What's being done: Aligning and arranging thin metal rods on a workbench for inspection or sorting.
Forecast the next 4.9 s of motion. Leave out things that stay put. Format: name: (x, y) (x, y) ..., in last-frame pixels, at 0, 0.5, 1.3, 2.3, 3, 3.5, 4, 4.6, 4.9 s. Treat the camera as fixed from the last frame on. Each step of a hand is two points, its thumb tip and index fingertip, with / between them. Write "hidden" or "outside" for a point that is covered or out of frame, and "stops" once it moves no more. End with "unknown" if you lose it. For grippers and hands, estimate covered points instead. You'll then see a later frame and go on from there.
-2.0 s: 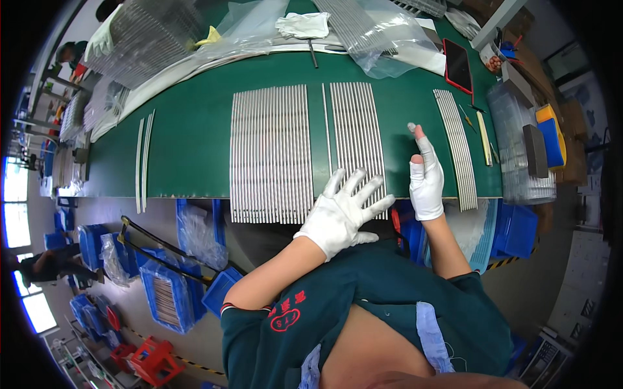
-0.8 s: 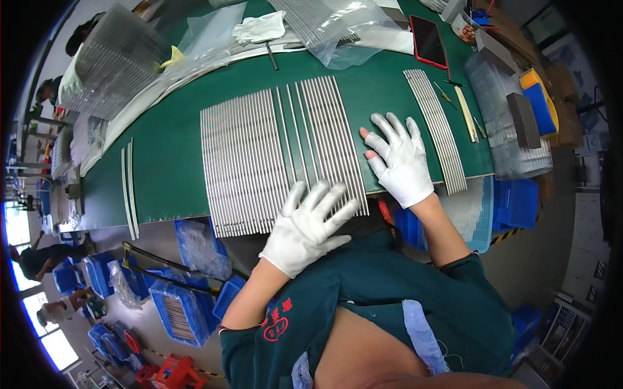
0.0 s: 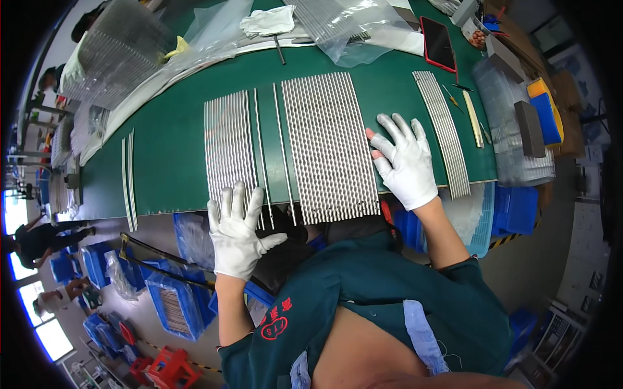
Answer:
left hand: (282, 236)/(258, 188) (262, 226)/(226, 184) (300, 237)/(275, 186) (341, 231)/(336, 186) (381, 210)/(378, 167) (309, 228)/(280, 176) (300, 232)/(288, 190) (306, 232)/(299, 195) (306, 232)/(300, 195)
right hand: (376, 153)/(371, 134) (379, 152)/(374, 134) (381, 149)/(377, 132) (376, 151)/(371, 132) (375, 151)/(369, 130) (380, 151)/(376, 130) (378, 151)/(380, 125) (278, 156)/(260, 121) (273, 150)/(256, 115)

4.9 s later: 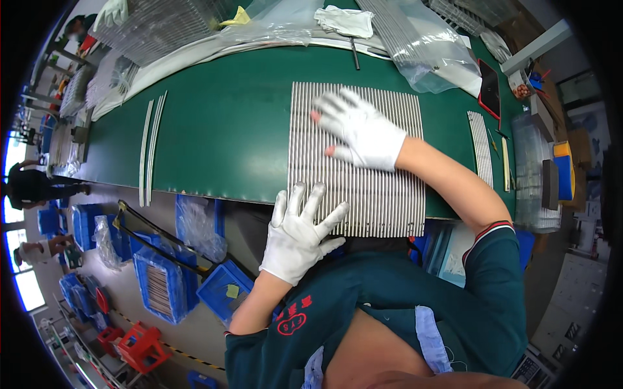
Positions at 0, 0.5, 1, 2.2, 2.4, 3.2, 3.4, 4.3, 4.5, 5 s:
batch of thin metal rods: (357, 158) (357, 158) (358, 159) (356, 157) (354, 157) (355, 157) (350, 157) (341, 158) (343, 159) (334, 157)
left hand: (340, 241)/(344, 204) (341, 240)/(344, 203) (342, 241)/(346, 203) (337, 251)/(334, 204) (331, 250)/(331, 208) (338, 255)/(338, 216) (311, 249)/(304, 212) (330, 249)/(332, 207) (297, 236)/(282, 186) (300, 236)/(289, 187)
right hand: (326, 152)/(314, 111) (323, 192)/(299, 155) (302, 115)/(290, 87) (427, 182)/(433, 157) (423, 178)/(426, 153) (424, 178)/(425, 156) unknown

